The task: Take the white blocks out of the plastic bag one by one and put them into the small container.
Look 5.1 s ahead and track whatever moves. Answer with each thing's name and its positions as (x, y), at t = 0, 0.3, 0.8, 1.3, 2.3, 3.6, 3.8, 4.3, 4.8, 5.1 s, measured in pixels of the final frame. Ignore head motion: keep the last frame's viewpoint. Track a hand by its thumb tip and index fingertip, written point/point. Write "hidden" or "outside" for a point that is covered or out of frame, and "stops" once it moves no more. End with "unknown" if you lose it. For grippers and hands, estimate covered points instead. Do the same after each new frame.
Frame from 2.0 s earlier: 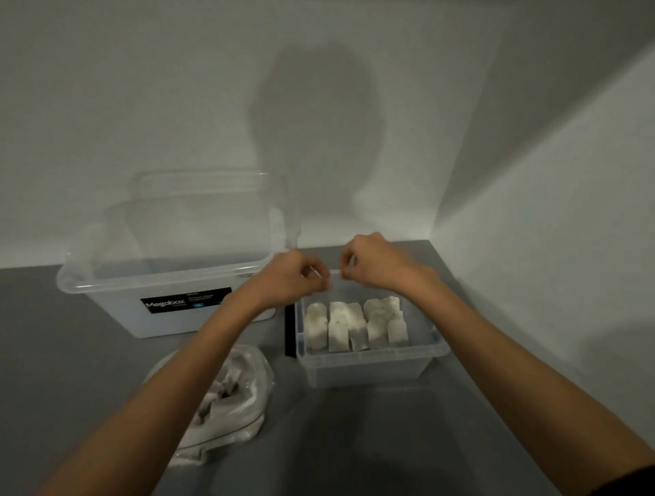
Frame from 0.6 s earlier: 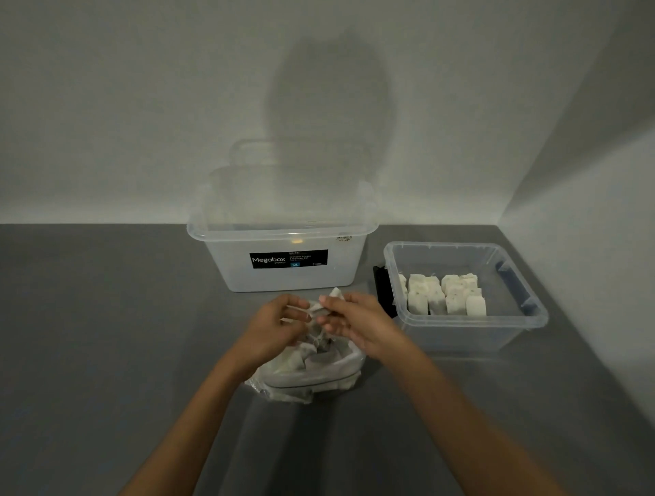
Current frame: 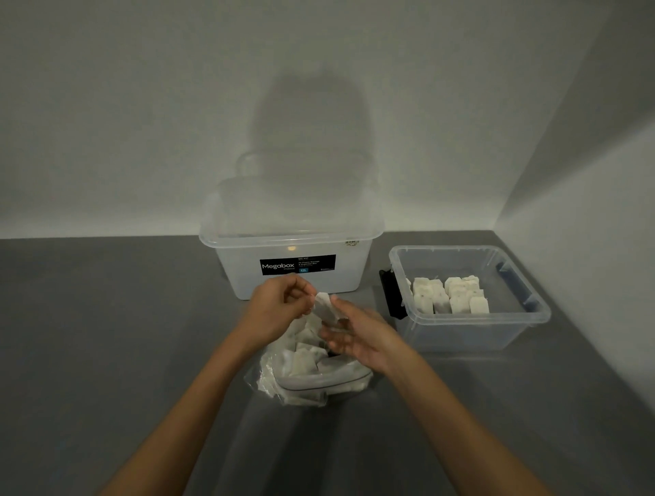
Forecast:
white tea-bag-like block: (325, 308) (321, 311) (305, 309) (298, 306) (450, 229) (441, 307) (443, 306) hidden hidden hidden
white tea-bag-like block: hidden hidden hidden (320, 331) (476, 232) (459, 298) (461, 298) hidden hidden hidden
left hand: (310, 300)/(313, 296) (312, 290)/(319, 288) (306, 293)/(304, 293) (281, 289)/(291, 294) (442, 221)/(451, 219) (440, 286)/(436, 287) (440, 285)/(436, 286) (414, 249)/(414, 250) (309, 297)/(312, 297) (301, 319)/(305, 317)
right hand: (327, 298)/(321, 308) (322, 305)/(319, 304) (313, 350)/(311, 348) (328, 319)/(329, 318) (485, 222)/(484, 224) (476, 301)/(469, 297) (475, 292)/(471, 294) (434, 239)/(433, 246) (329, 294)/(325, 299) (323, 344)/(315, 345)

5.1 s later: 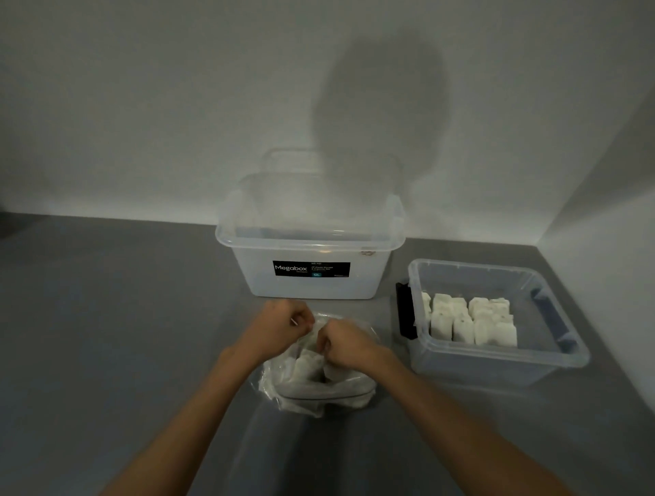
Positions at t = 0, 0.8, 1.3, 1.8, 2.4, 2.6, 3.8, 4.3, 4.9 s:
white tea-bag-like block: hidden (323, 326) (329, 303) (315, 302) (322, 301) (345, 290) (451, 318) hidden hidden
white tea-bag-like block: hidden hidden hidden (354, 304) (357, 299) (362, 291) (480, 321) (462, 329) (455, 333)
left hand: (307, 326)/(311, 324) (310, 330)/(322, 316) (334, 311)/(331, 302) (316, 290)/(325, 292) (313, 287)/(323, 285) (341, 287)/(350, 280) (452, 307)/(454, 304) (432, 301)/(433, 298) (434, 297)/(432, 295)
right hand: (328, 353)/(321, 352) (338, 320)/(338, 320) (336, 315)/(335, 297) (363, 310)/(366, 296) (356, 282)/(352, 273) (364, 272)/(356, 265) (487, 301)/(479, 305) (462, 308)/(457, 311) (446, 303)/(448, 308)

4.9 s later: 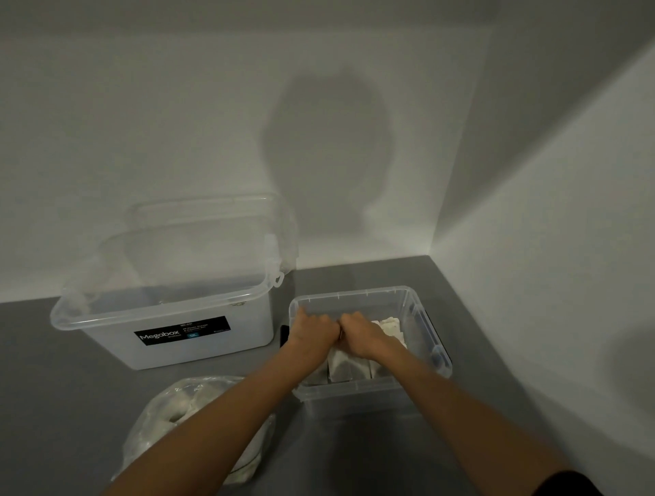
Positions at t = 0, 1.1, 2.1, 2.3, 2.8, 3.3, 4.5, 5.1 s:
white tea-bag-like block: hidden hidden (178, 399) (174, 409) (173, 392) (174, 392) (339, 341) (332, 325)
white tea-bag-like block: hidden hidden hidden hidden hidden (211, 393) (353, 335) (367, 319)
left hand: (321, 332)/(321, 330) (185, 391)/(188, 393) (185, 415)/(184, 392) (169, 406)/(174, 394) (161, 385)/(172, 378) (161, 383)/(175, 391) (337, 330)/(348, 342) (341, 317)/(334, 313)
right hand: (335, 336)/(339, 340) (195, 385)/(195, 388) (179, 397)/(178, 397) (178, 393)/(176, 394) (209, 433)/(215, 427) (219, 371)/(213, 364) (349, 314)/(345, 315) (366, 306)/(364, 309)

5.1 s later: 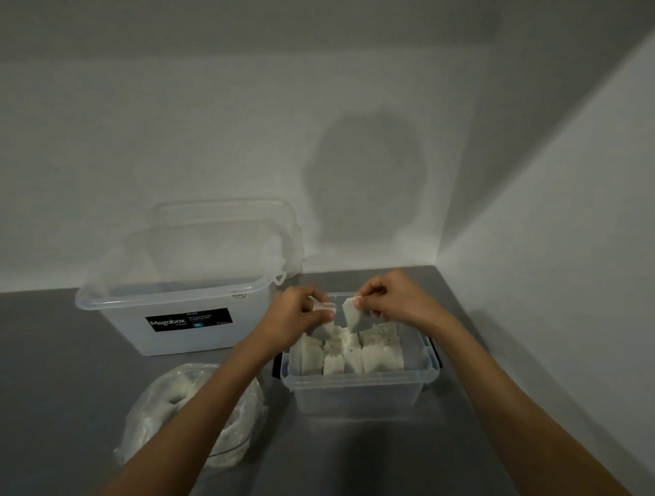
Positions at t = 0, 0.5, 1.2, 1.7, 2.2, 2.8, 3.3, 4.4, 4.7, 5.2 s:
white tea-bag-like block: (323, 319) (323, 351) hidden hidden hidden hidden hidden hidden hidden hidden
white tea-bag-like block: (356, 314) (347, 345) (344, 354) (354, 360) hidden hidden hidden hidden hidden hidden
white tea-bag-like block: hidden hidden hidden hidden hidden hidden hidden (173, 357) (162, 358) (154, 360)
left hand: (333, 312)/(326, 308) (323, 338)/(326, 334) (320, 329)/(321, 324) (327, 319)/(325, 320) (266, 315)/(266, 315) (172, 384)/(179, 388) (167, 388)/(178, 391) (161, 345)/(166, 342) (155, 339)/(160, 340) (144, 340)/(155, 348)
right hand: (356, 302)/(354, 304) (359, 334)/(351, 332) (358, 339)/(349, 339) (364, 349)/(359, 348) (287, 303)/(285, 310) (200, 397)/(191, 390) (200, 402)/(199, 404) (214, 390)/(219, 392) (207, 403)/(216, 394) (201, 365)/(196, 367)

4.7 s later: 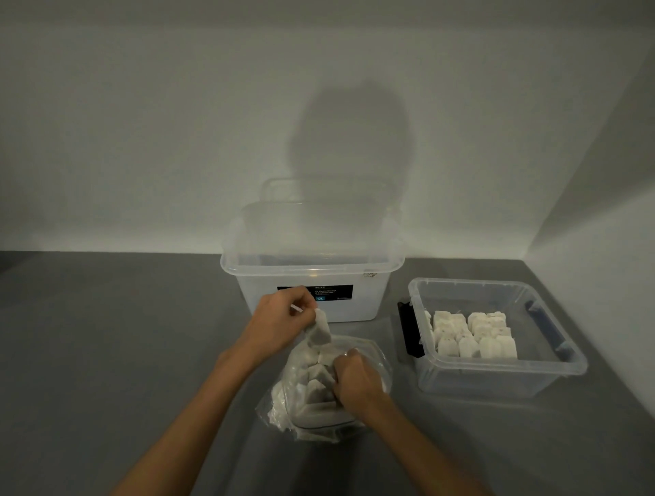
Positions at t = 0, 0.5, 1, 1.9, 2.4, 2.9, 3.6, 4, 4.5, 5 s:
white tea-bag-like block: (318, 327) (311, 329) (363, 313) (505, 330) hidden hidden hidden hidden hidden hidden
white tea-bag-like block: hidden (339, 358) (376, 324) (532, 325) (503, 349) (497, 348) hidden hidden hidden hidden
left hand: (311, 309)/(315, 311) (298, 309)/(312, 318) (375, 321)/(356, 324) (502, 314)/(503, 318) (491, 332)/(486, 328) (480, 330)/(484, 333) (406, 299)/(412, 297) (320, 341)/(323, 341) (309, 356)/(314, 356) (318, 332)/(325, 327)
right hand: (334, 373)/(336, 366) (350, 337)/(342, 339) (379, 278)/(365, 280) (543, 298)/(532, 304) (508, 320)/(501, 320) (502, 318)/(491, 319) (429, 289)/(422, 288) (333, 344)/(333, 347) (337, 364)/(329, 350) (349, 346)/(346, 335)

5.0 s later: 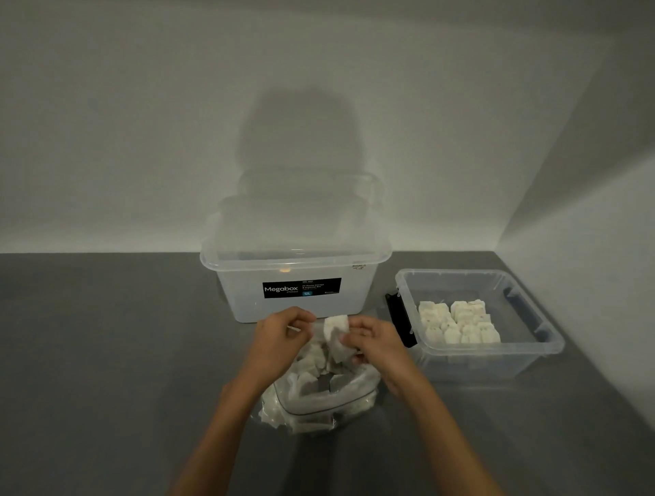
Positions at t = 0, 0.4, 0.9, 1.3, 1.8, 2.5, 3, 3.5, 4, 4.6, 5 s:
white tea-bag-like block: hidden (337, 348) (334, 336) (330, 329) (333, 326) (344, 315) (436, 283) (444, 327) (431, 336) (434, 336) hidden
white tea-bag-like block: (337, 333) (341, 325) (356, 320) (365, 310) (342, 313) (369, 298) (483, 269) (457, 316) (452, 341) (453, 340) hidden
left hand: (309, 327)/(316, 321) (336, 327)/(331, 315) (327, 321)/(324, 321) (315, 325)/(330, 324) (339, 315)/(341, 312) (351, 302)/(354, 300) (440, 270)/(443, 268) (443, 323)/(441, 323) (428, 314)/(421, 314) (430, 316)/(423, 311) (439, 269)/(432, 273)
right hand: (341, 339)/(337, 329) (340, 335)/(339, 330) (360, 318)/(358, 323) (360, 324)/(358, 312) (343, 326)/(347, 317) (372, 279)/(369, 282) (491, 252)/(484, 252) (470, 317)/(469, 323) (449, 319)/(443, 318) (451, 318)/(446, 317) (459, 259)/(453, 263)

